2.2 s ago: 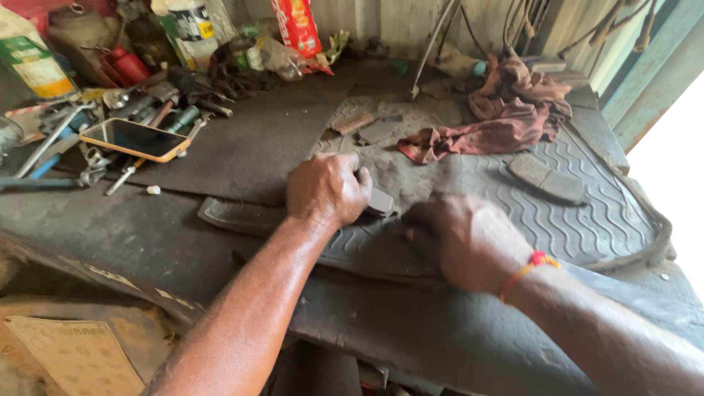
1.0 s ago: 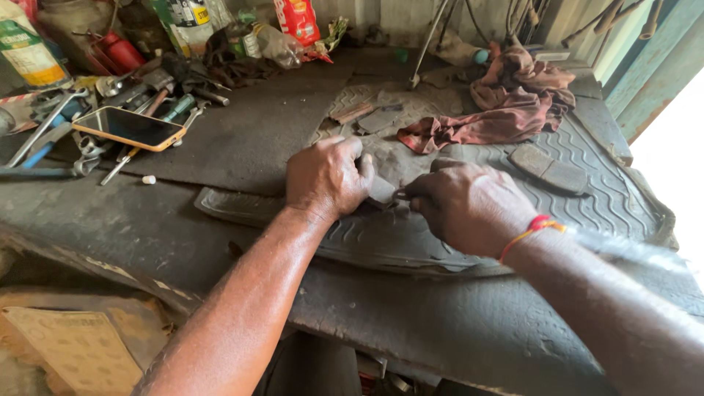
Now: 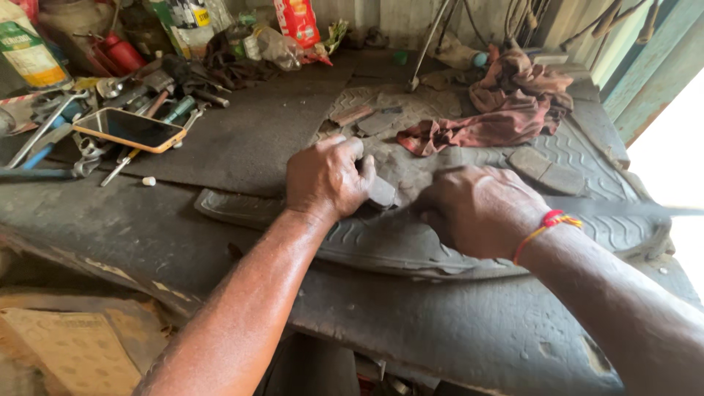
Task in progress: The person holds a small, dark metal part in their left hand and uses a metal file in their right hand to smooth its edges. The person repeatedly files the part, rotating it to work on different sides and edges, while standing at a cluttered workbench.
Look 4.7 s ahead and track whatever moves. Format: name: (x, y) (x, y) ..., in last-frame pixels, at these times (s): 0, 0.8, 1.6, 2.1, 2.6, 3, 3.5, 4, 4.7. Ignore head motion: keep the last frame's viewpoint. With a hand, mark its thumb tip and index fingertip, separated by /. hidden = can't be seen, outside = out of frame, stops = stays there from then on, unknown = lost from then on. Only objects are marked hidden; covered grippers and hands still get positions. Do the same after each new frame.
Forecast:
small dark brake pad: (378, 190) (382, 189) (381, 189) (365, 185) (378, 186) (381, 186) (381, 183) (393, 186) (400, 183)
long flat metal file (saw blade): (572, 206) (576, 220) (583, 232) (610, 231) (605, 237) (593, 234) (611, 239) (616, 246) (594, 279)
left hand: (373, 158)/(358, 163) (373, 156)/(359, 161) (372, 156)/(357, 164) (391, 198)/(375, 168) (391, 208)/(382, 171) (395, 209)/(386, 171) (383, 205)/(383, 167) (403, 200)/(389, 176) (411, 202)/(386, 182)
right hand: (425, 214)/(413, 200) (425, 200)/(414, 190) (412, 214)/(405, 202) (442, 194)/(436, 177) (443, 195)/(437, 183) (436, 201)/(426, 192) (445, 197)/(438, 186) (451, 188)/(446, 181) (433, 204)/(424, 193)

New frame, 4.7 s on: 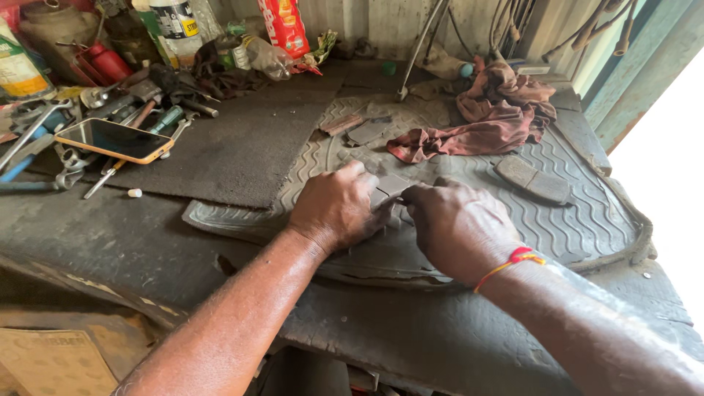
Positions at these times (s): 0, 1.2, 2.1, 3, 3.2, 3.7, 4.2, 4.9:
small dark brake pad: (386, 190) (382, 191) (375, 193) (374, 197) (374, 197) (381, 187) (372, 191) (399, 187)
long flat metal file (saw blade): (572, 280) (560, 209) (546, 192) (531, 197) (519, 205) (581, 223) (598, 231) (590, 235)
left hand: (397, 209)/(372, 189) (385, 204)/(371, 192) (384, 206)/(372, 190) (383, 206)/(372, 190) (383, 209)/(376, 184) (389, 205)/(382, 168) (354, 233)/(391, 163) (404, 228)/(412, 159)
right hand: (418, 211)/(410, 200) (435, 189)/(435, 174) (420, 192)/(416, 185) (407, 204)/(403, 199) (402, 209)/(392, 203) (446, 187)/(444, 166) (452, 199)/(447, 178) (442, 182)/(444, 172)

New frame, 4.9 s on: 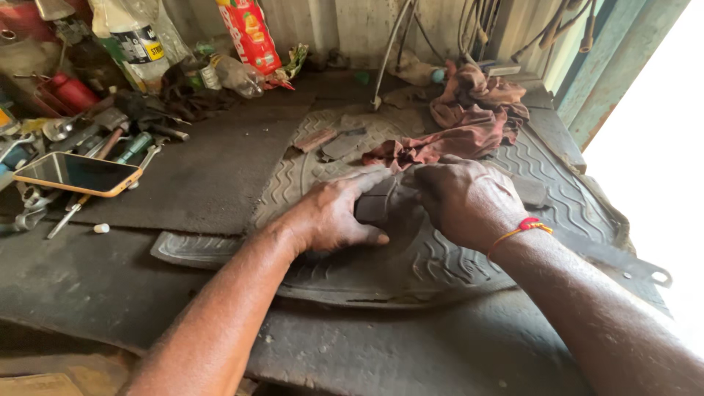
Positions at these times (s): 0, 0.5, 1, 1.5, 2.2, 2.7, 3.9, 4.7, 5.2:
small dark brake pad: (375, 201) (377, 201) (373, 204) (370, 202) (370, 200) (369, 197) (381, 209) (368, 216) (368, 219)
long flat metal file (saw blade): (567, 239) (554, 243) (545, 239) (554, 258) (584, 239) (575, 219) (572, 222) (566, 218) (554, 210)
left hand: (382, 243)/(386, 171) (385, 241)/(383, 175) (384, 237)/(382, 176) (378, 236)/(377, 177) (374, 231)/(377, 173) (356, 195)/(360, 173) (379, 218)/(401, 196) (377, 248)/(383, 205) (377, 249)/(383, 202)
right hand: (416, 194)/(419, 183) (406, 192)/(412, 183) (400, 206)/(401, 197) (398, 222)/(395, 209) (416, 188)/(415, 175) (426, 184)/(416, 175) (426, 203)/(422, 178) (418, 220)/(407, 206) (414, 223)/(408, 213)

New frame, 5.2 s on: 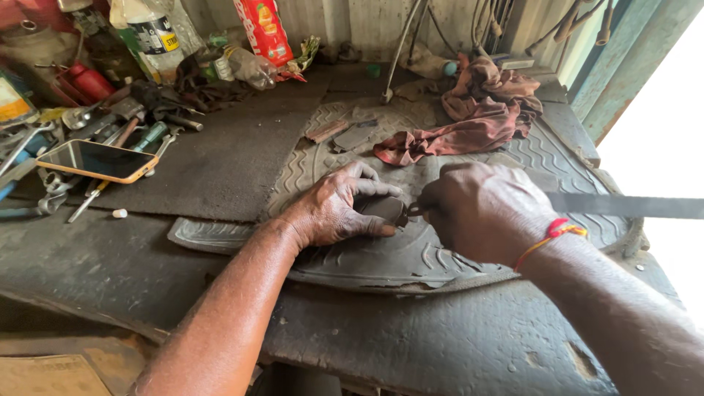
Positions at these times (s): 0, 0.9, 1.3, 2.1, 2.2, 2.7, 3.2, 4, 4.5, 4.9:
long flat metal file (saw blade): (572, 202) (558, 192) (578, 188) (574, 198) (568, 199) (576, 194) (561, 189) (557, 213) (563, 218) (559, 207)
right hand: (430, 213)/(424, 204) (428, 208)/(434, 209) (431, 208)/(436, 207) (424, 213)/(434, 213) (425, 212)/(433, 210) (423, 198)/(422, 193) (423, 198)/(420, 195) (423, 216)/(424, 218) stops

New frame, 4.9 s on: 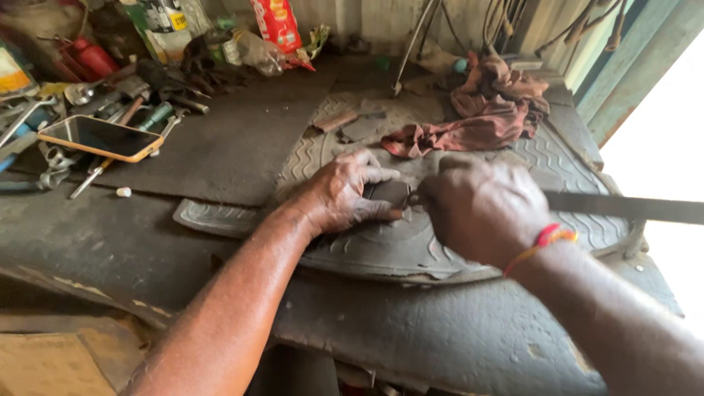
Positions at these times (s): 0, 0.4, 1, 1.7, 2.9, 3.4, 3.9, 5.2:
long flat metal file (saw blade): (570, 202) (578, 189) (573, 198) (572, 202) (567, 206) (576, 210) (583, 206) (591, 212)
left hand: (396, 223)/(399, 182) (398, 225)/(399, 183) (400, 224)/(400, 182) (398, 225)/(398, 183) (395, 221)/(396, 181) (398, 228)/(396, 183) (411, 226)/(391, 194) (416, 219)/(390, 196)
right hand: (436, 209)/(428, 205) (433, 187)/(429, 176) (439, 207)/(436, 205) (436, 207)/(428, 205) (429, 204)/(426, 199) (435, 213)/(430, 204) (442, 206)/(431, 200) (445, 202)/(439, 198)

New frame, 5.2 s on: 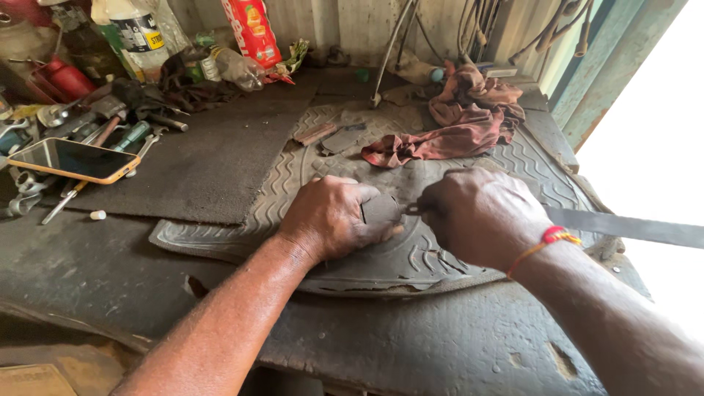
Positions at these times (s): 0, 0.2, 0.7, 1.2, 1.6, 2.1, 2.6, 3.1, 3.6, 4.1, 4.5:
long flat metal file (saw blade): (572, 219) (569, 220) (563, 218) (561, 195) (558, 193) (559, 196) (579, 199) (560, 193) (535, 189) (514, 186) (483, 103)
right hand: (429, 213)/(423, 208) (428, 214)/(422, 208) (423, 218)/(420, 212) (427, 209)/(424, 209) (430, 205)/(423, 205) (431, 209)/(420, 211) (432, 195)/(424, 190) (439, 215)/(437, 221) (523, 109)/(504, 91) (501, 139)/(494, 124) (459, 160)/(456, 150)

